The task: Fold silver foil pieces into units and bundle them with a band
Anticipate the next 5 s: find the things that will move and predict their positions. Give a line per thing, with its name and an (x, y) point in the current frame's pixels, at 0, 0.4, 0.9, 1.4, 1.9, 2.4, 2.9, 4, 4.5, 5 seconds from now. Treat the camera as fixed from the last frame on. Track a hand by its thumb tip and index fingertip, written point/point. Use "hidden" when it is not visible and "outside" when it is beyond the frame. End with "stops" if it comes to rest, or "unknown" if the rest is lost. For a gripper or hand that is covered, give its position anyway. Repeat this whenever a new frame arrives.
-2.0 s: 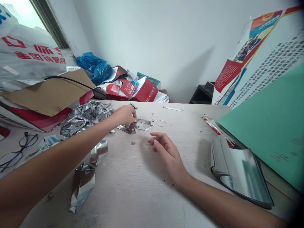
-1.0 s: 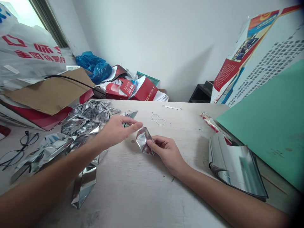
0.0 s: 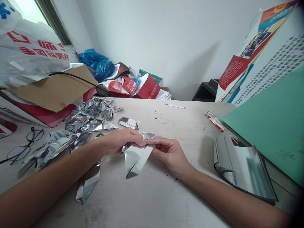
stack of folded silver foil units: (138, 137) (128, 119) (130, 113) (129, 112) (127, 113) (129, 116) (133, 117) (132, 118) (130, 116) (131, 119)
silver foil piece: (137, 158) (151, 126) stops
left hand: (147, 144)/(136, 148) (136, 113)/(139, 116) (142, 125)/(141, 124) (140, 124)/(139, 123) (138, 121)/(137, 121) (140, 125)/(140, 118) (143, 130)/(146, 125) (144, 129)/(145, 122) (141, 128)/(142, 119) (143, 128)/(143, 123)
right hand: (149, 150)/(145, 143) (155, 135)/(154, 133) (155, 136)/(153, 135) (156, 134)/(157, 128) (158, 132)/(156, 133) (159, 131)/(160, 127) (156, 134)/(157, 134) (157, 135)/(158, 128) (159, 130)/(158, 127) (159, 132)/(159, 131)

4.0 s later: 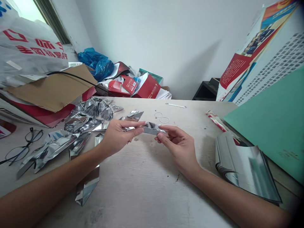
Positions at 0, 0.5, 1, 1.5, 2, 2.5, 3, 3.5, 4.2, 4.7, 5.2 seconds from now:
stack of folded silver foil units: (132, 118) (130, 116) (131, 119) (135, 126) (141, 140) (141, 148) (137, 148) (132, 133) (126, 116) (129, 124) (130, 123)
silver foil piece: (152, 129) (149, 125) (150, 127) (152, 130) (149, 136) (149, 136) (150, 137) hidden hidden hidden hidden
silver foil piece: (134, 127) (134, 127) (134, 127) (134, 127) (134, 127) (134, 127) (134, 127) (132, 123) (148, 130) (150, 129) (147, 133)
left hand: (144, 129)/(146, 122) (141, 128)/(142, 119) (143, 128)/(143, 123) (148, 136)/(147, 123) (152, 142)/(154, 122) (145, 157)/(156, 164) (141, 154)/(150, 159) (124, 121)/(124, 124) (138, 126)/(136, 129) (140, 127)/(141, 127) (138, 132)/(139, 131)
right hand: (158, 135)/(159, 127) (159, 130)/(158, 127) (159, 131)/(160, 131) (162, 130)/(162, 125) (158, 134)/(159, 131) (154, 140)/(153, 122) (153, 141)/(150, 131) (154, 138)/(151, 134) (157, 137)/(156, 128) (160, 134)/(158, 128) (159, 135)/(158, 134)

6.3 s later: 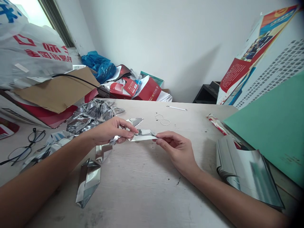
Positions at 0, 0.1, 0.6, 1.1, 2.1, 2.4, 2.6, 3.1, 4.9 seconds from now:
stack of folded silver foil units: (131, 125) (131, 125) (130, 123) (129, 116) (138, 123) (142, 126) (143, 130) (147, 140) (115, 118)
silver foil piece: (143, 136) (143, 136) (145, 132) (148, 129) (154, 131) (151, 135) (151, 137) (153, 136) hidden
silver foil piece: (107, 128) (107, 128) (107, 128) (107, 128) (107, 128) (107, 128) (107, 128) (107, 128) (120, 129)
left hand: (134, 136)/(137, 134) (135, 136)/(138, 135) (135, 132)/(137, 131) (139, 130)/(138, 129) (149, 138)/(151, 130) (153, 142)/(151, 125) (154, 146)/(153, 126) (151, 148)/(164, 148) (121, 131)/(118, 137)
right hand: (156, 140)/(156, 138) (156, 142)/(154, 138) (159, 138)/(157, 137) (162, 133)/(160, 134) (165, 130)/(163, 127) (167, 132)/(165, 131) (166, 133)/(163, 132) (160, 137)/(162, 134) (154, 149)/(151, 133)

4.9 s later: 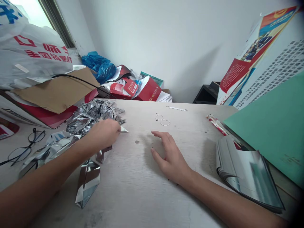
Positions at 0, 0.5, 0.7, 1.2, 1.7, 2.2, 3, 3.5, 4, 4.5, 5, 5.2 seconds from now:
stack of folded silver foil units: (115, 118) (135, 124) (127, 117) (130, 122) (130, 121) (131, 127) (144, 136) (145, 151) (145, 156) (142, 159) (141, 162) (140, 167)
silver foil piece: (120, 129) (146, 136) (149, 130) (151, 129) (151, 129) (154, 131) (148, 146) hidden hidden hidden hidden hidden
left hand: (121, 131)/(118, 137) (141, 139)/(142, 135) (139, 133)/(137, 127) (143, 132)/(141, 131) (143, 133)/(142, 131) (146, 135)/(144, 123) (155, 154)/(158, 132) (151, 155)/(161, 139) (150, 158)/(160, 144) (151, 154)/(161, 145) (150, 162)/(160, 172) (150, 176)/(159, 181)
right hand: (154, 149)/(151, 133) (155, 140)/(152, 142) (160, 134)/(160, 135) (161, 135)/(163, 134) (160, 135)/(161, 135) (163, 134)/(164, 129) (158, 140)/(159, 134) (161, 139)/(166, 121) (164, 138)/(154, 135) (152, 153)/(146, 143) (152, 150)/(142, 141) (151, 157)/(140, 148)

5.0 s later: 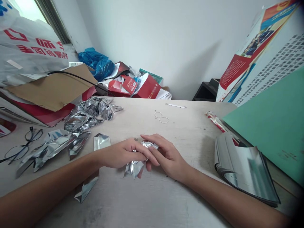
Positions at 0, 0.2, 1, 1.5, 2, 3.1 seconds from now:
stack of folded silver foil units: (140, 159) (138, 164) (83, 106) hidden hidden hidden
heap of loose silver foil pieces: (54, 145) (54, 145) (54, 145) (64, 139) (65, 141) (72, 139)
left hand: (148, 158)/(158, 168) (148, 172)/(157, 178) (86, 120)/(90, 115) (79, 123)/(73, 118) (80, 121)/(77, 121) (84, 121)/(90, 121)
right hand: (150, 147)/(140, 138) (149, 154)/(138, 145) (158, 140)/(149, 136) (157, 141)/(148, 137) (156, 141)/(147, 139) (156, 142)/(147, 141)

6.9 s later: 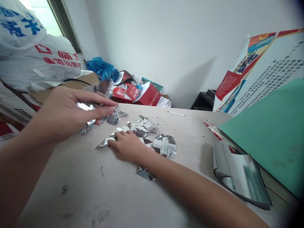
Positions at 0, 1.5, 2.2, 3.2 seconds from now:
stack of folded silver foil units: hidden (135, 142) (137, 148) (127, 148)
heap of loose silver foil pieces: (142, 136) (151, 130) stops
silver foil piece: (145, 173) (148, 164) (156, 148) (146, 146)
right hand: (111, 147)/(111, 143) (153, 158)/(158, 159) (161, 145)/(163, 147) (158, 152)/(154, 147)

